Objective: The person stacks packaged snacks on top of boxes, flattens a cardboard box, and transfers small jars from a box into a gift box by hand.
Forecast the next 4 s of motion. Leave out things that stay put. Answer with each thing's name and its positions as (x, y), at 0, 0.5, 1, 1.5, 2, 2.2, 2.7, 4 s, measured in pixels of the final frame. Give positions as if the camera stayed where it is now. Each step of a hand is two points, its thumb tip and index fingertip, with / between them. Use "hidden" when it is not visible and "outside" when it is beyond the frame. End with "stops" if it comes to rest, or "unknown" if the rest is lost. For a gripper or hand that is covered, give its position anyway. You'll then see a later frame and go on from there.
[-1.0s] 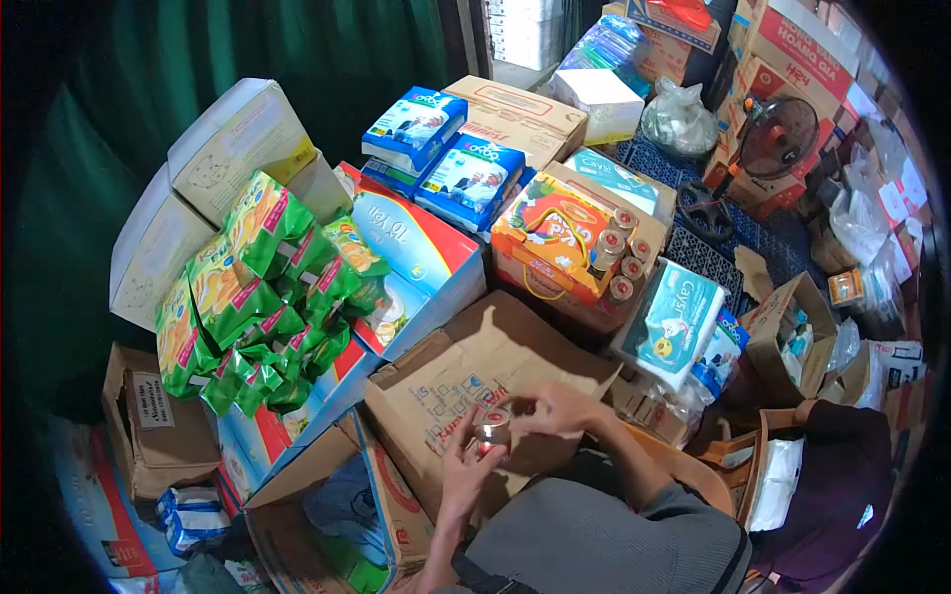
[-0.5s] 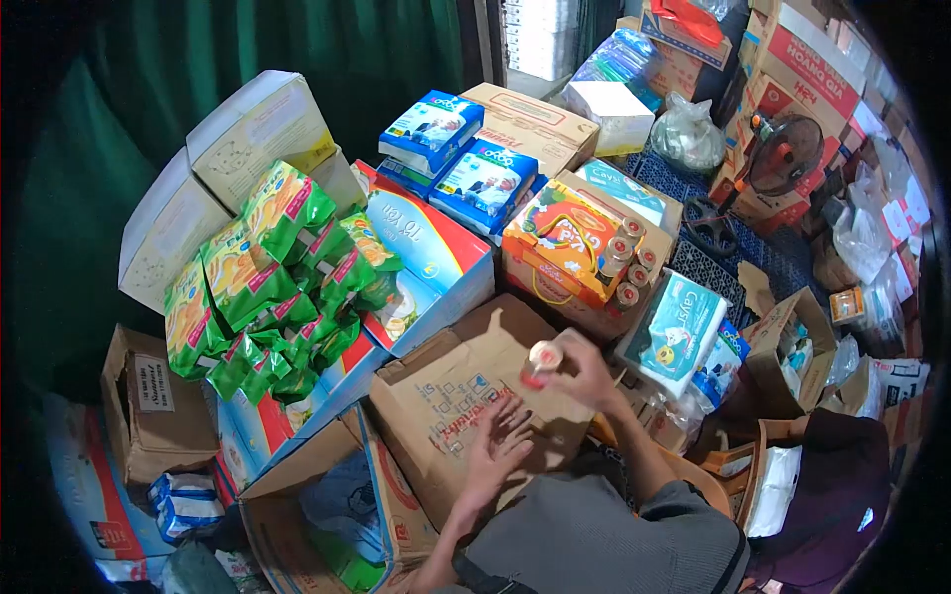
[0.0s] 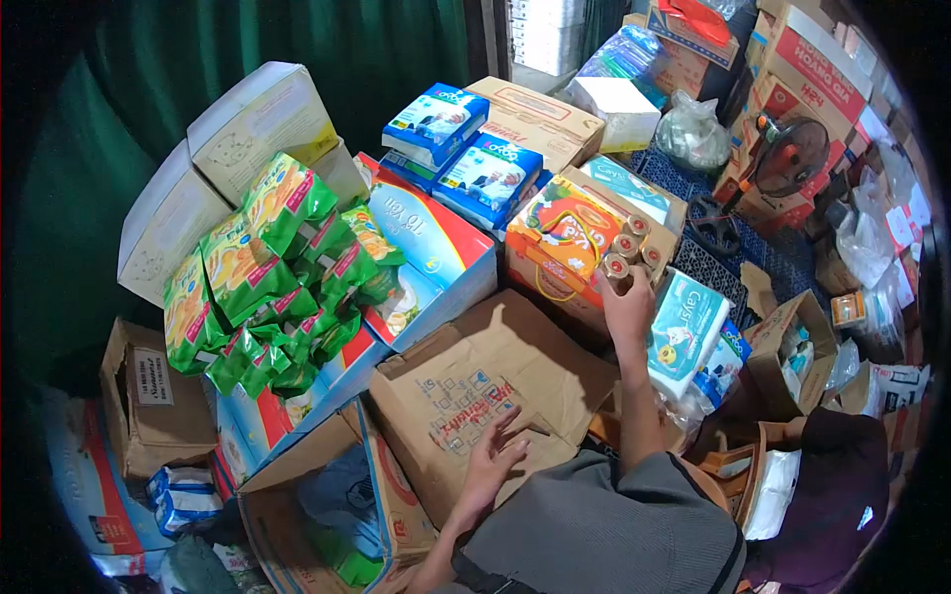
left hand: (523, 442)/(514, 411) (498, 448)/(496, 426) (436, 479)/(429, 457) (353, 466)/(348, 456) (394, 475)/(386, 468) (367, 453)/(356, 450) (373, 436)/(371, 428) (367, 470)/(367, 461)
right hand: (598, 273)/(622, 273) (597, 273)/(624, 266) (599, 269)/(631, 256) (440, 358)/(432, 349) (368, 500)/(366, 495) (370, 498)/(368, 494) (370, 500)/(371, 494) (371, 502)/(380, 496)

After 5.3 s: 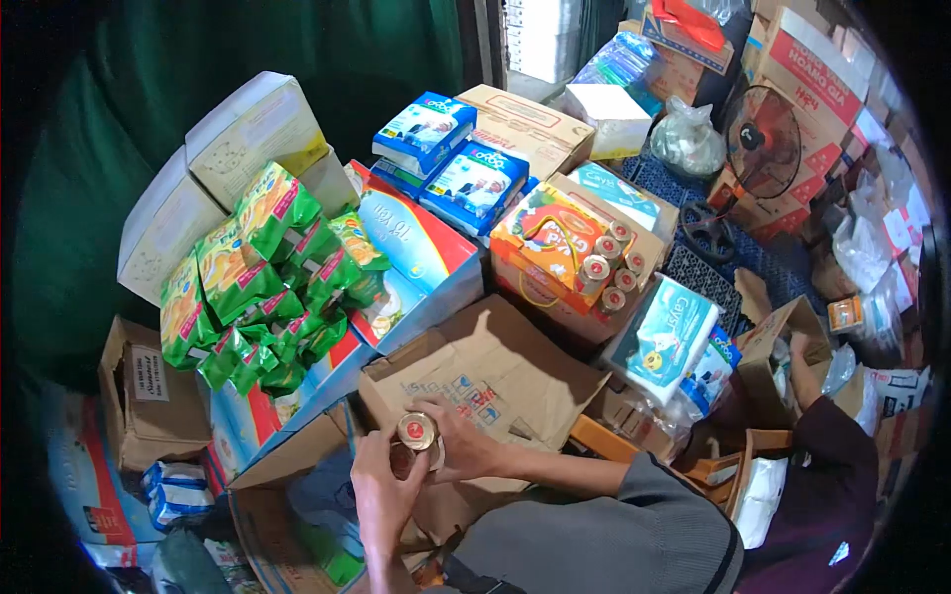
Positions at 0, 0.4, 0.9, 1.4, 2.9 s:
small glass jar with gold lid: (418, 435) (494, 397) (547, 322) (599, 201) (594, 222)
small glass jar with gold lid: (400, 459) (468, 425) (500, 358) (553, 252) (575, 245)
left hand: (426, 458)/(399, 426) (490, 442)/(463, 398) (520, 374)/(502, 343) (549, 268)/(543, 235) (566, 279)/(550, 227)
right hand: (417, 480)/(410, 404) (473, 452)/(490, 383) (531, 358)/(540, 300) (584, 210)/(601, 191) (631, 214)/(627, 207)

